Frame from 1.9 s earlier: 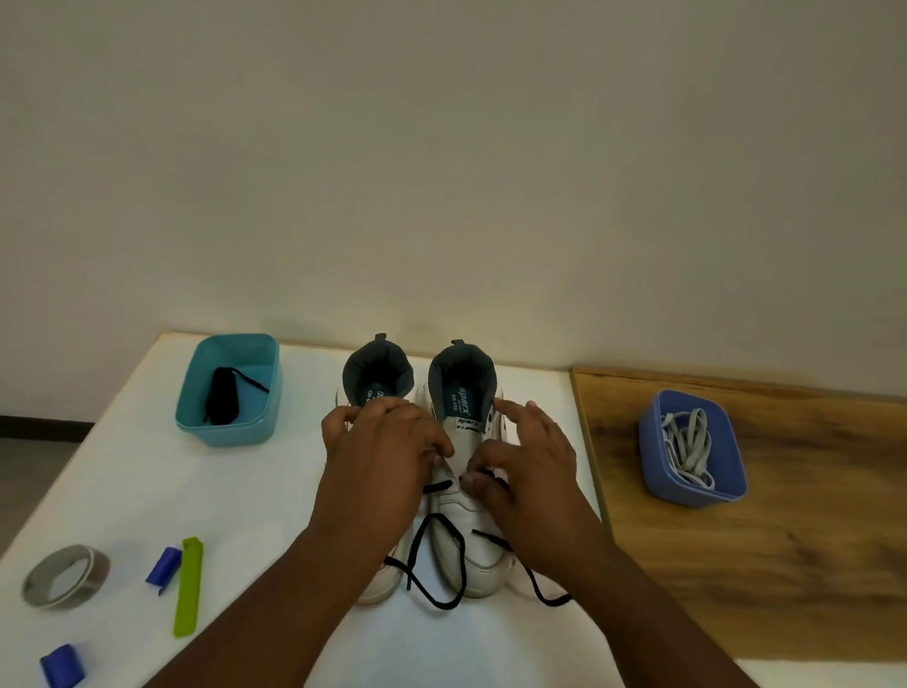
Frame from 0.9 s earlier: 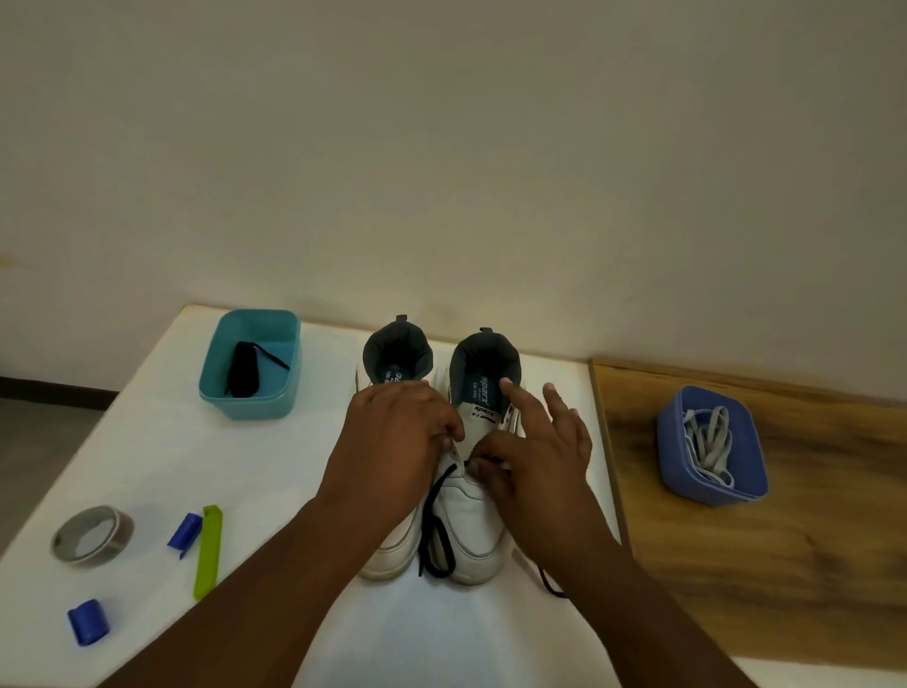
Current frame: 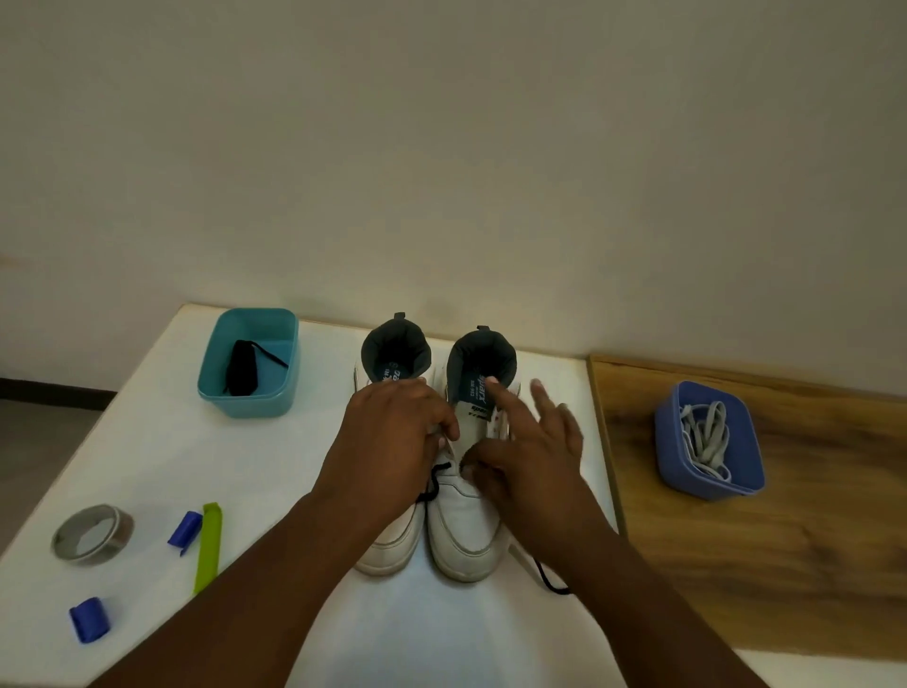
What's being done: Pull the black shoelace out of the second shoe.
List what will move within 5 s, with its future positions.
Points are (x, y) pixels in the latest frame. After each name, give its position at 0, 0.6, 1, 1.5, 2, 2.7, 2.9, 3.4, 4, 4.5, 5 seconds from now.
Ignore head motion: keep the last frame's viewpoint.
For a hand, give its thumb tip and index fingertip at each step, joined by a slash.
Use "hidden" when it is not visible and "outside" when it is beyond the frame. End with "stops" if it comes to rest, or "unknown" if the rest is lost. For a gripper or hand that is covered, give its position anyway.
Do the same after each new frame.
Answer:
black shoelace: (439, 471) (460, 465) (517, 489) (414, 425) (469, 451) (527, 475) (566, 425) (523, 442) (547, 439) (549, 433) (586, 423)
left hand: (447, 444)/(456, 444) (444, 447)/(456, 444) (479, 455)/(479, 399) (297, 316)/(315, 307) (502, 490)/(498, 479) (464, 462)/(477, 447) (447, 452)/(470, 444) (462, 447)/(478, 446) (466, 451)/(478, 446) (463, 447)/(474, 446) (482, 468)/(481, 446)
right hand: (469, 470)/(464, 470) (476, 454)/(471, 455) (537, 385)/(522, 378) (458, 472)/(467, 408) (473, 441)/(453, 393) (537, 413)/(523, 427) (645, 372)/(648, 371) (555, 390)/(551, 400) (604, 372)/(609, 350) (499, 458)/(505, 472) (692, 379)/(682, 371)

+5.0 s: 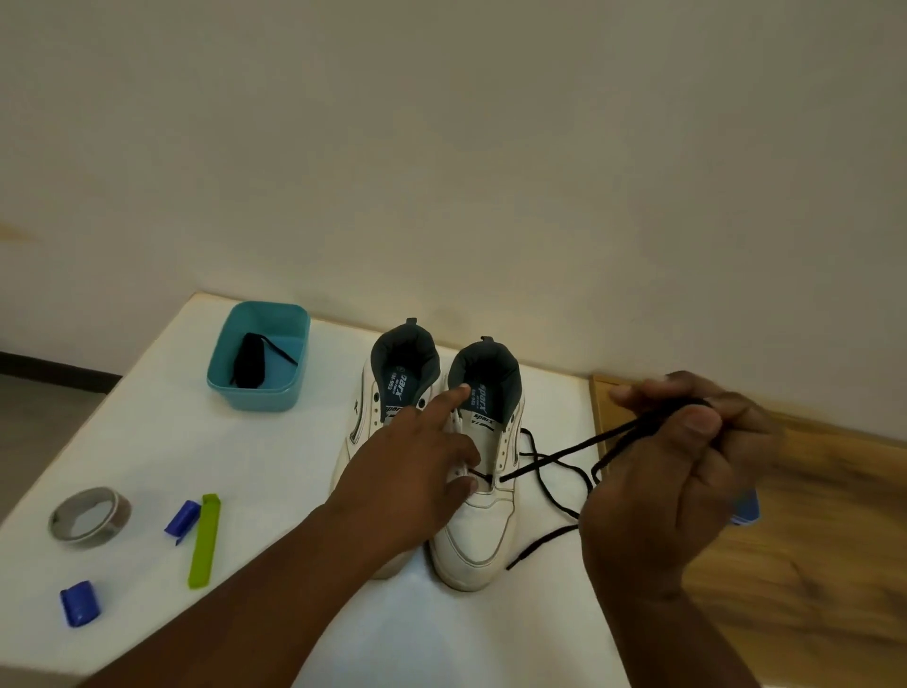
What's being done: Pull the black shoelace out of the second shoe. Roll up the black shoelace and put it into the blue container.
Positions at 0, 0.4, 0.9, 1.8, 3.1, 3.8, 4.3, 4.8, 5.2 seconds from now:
black shoelace: (595, 441) (591, 415) (538, 501) hidden hidden hidden hidden hidden hidden
left hand: (483, 479)/(483, 457) (485, 484)/(489, 423) (509, 417)/(546, 392) unknown
right hand: (701, 406)/(693, 398) (653, 361)/(631, 357) (535, 398)/(512, 393) unknown

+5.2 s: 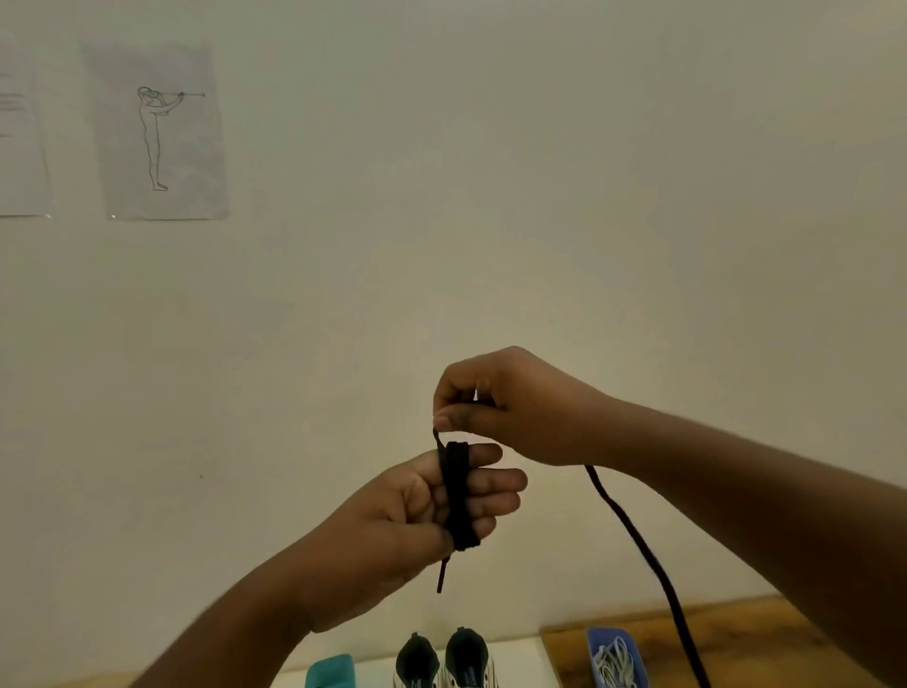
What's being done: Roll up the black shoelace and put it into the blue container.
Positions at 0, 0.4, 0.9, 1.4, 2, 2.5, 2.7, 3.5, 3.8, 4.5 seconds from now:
black shoelace: (458, 494) (410, 461) (395, 479) (451, 514) (442, 521) (432, 508) (424, 500) (415, 527) (422, 548) (429, 552)
left hand: (452, 547)/(496, 465) (404, 512)/(440, 432) (381, 524)/(416, 444) (442, 575)/(487, 497) (440, 566)/(471, 498) (451, 537)/(467, 478) (436, 516)/(452, 476) (435, 541)/(445, 496) (445, 555)/(454, 514) (445, 571)/(455, 526)
right hand: (443, 415)/(448, 425) (459, 542)/(463, 562) (482, 494)/(479, 522) (473, 493)/(473, 514) (476, 452)/(475, 478) (462, 550)/(466, 581) (451, 577)/(455, 597) (437, 558)/(436, 555) (454, 577)/(450, 572) (461, 574)/(459, 572)

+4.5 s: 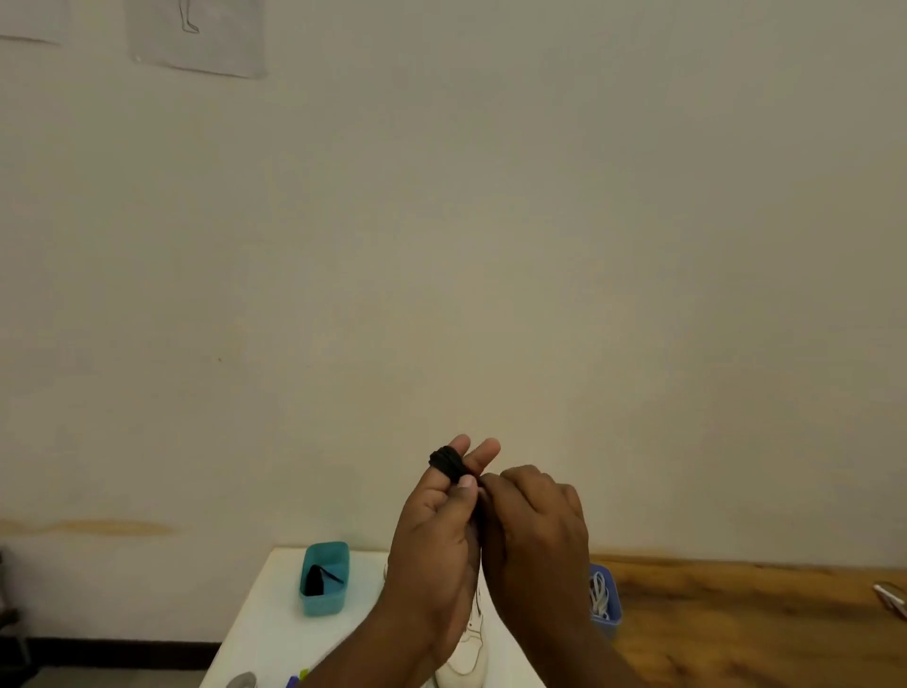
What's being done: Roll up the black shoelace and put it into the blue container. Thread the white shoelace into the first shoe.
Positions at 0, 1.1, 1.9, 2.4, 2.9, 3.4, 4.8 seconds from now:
black shoelace: (452, 465) (464, 395) (340, 554) (334, 561) (335, 569) (342, 572) (342, 572)
left hand: (466, 486)/(481, 444) (429, 426)/(406, 355) (299, 580)/(294, 556) (301, 527)/(321, 547) (309, 531)/(335, 558) (314, 519)/(338, 550) (534, 530)/(521, 485)
right hand: (483, 491)/(479, 489) (490, 399)/(480, 395) (352, 543)/(355, 562) (343, 549)/(357, 555) (344, 568)/(348, 570) (356, 565)/(358, 542) (568, 514)/(583, 486)

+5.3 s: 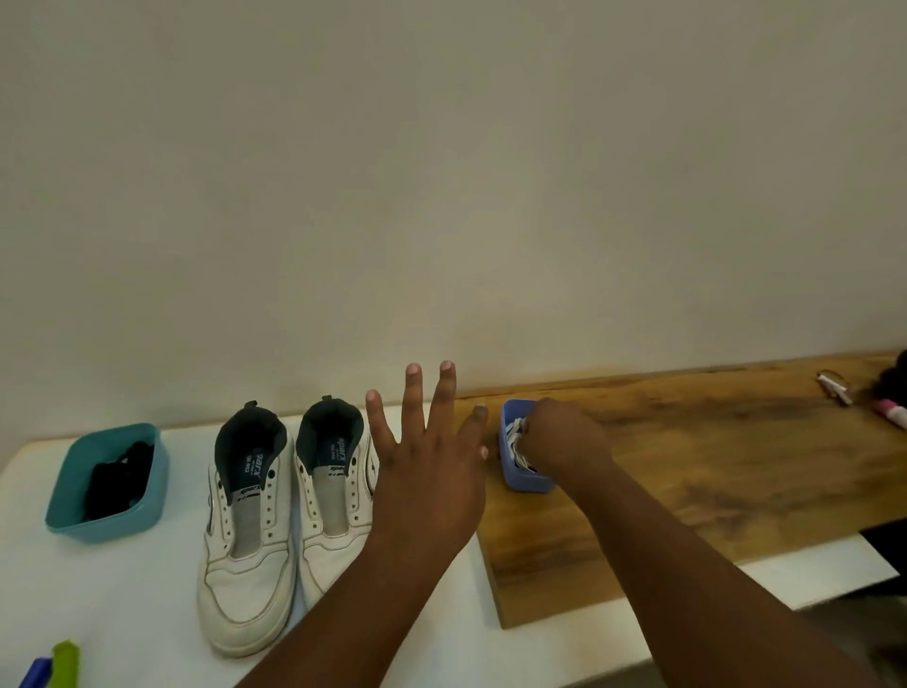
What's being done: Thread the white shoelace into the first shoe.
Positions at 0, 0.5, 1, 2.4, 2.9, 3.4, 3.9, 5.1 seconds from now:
white shoelace: (519, 441) (509, 441) (527, 424) (536, 424) (531, 426) (535, 434) (524, 423) (416, 188)
left hand: (472, 451)/(472, 414) (463, 462)/(465, 439) (481, 478)/(476, 451) (505, 423)/(494, 413) (495, 399)/(498, 396) (525, 409)/(521, 416) (519, 394)/(517, 401) (373, 60)/(380, 56)
right hand: (536, 433)/(541, 444) (530, 450)/(529, 455) (538, 408)/(553, 426) (537, 444)/(558, 458) (542, 444)/(556, 461) (555, 444)/(550, 439) (555, 432)/(542, 400) (551, 438)/(549, 432)

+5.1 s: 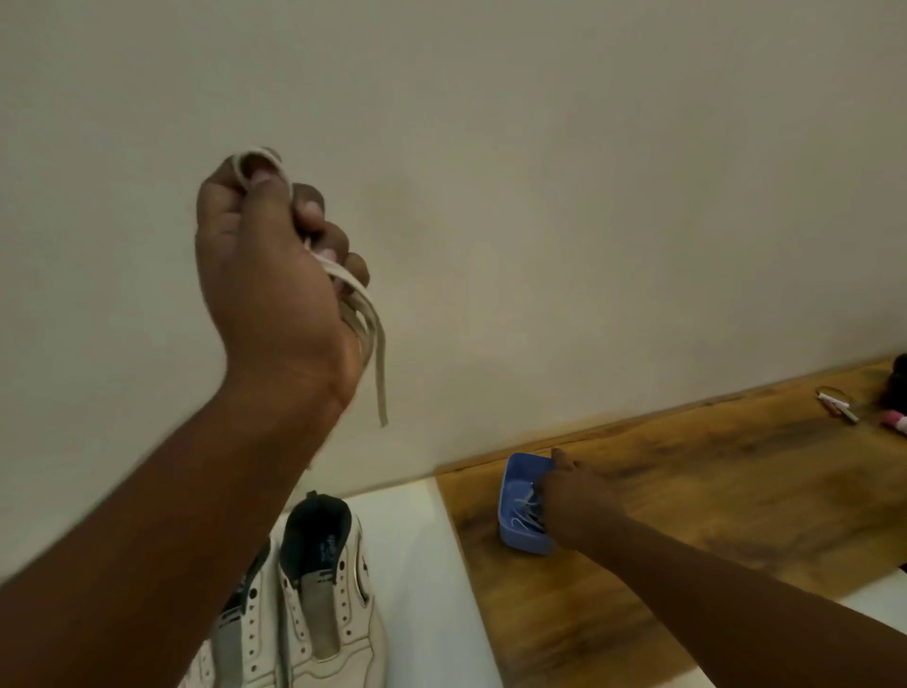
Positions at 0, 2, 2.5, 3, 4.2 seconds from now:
white shoelace: (347, 291) hidden outside outside outside

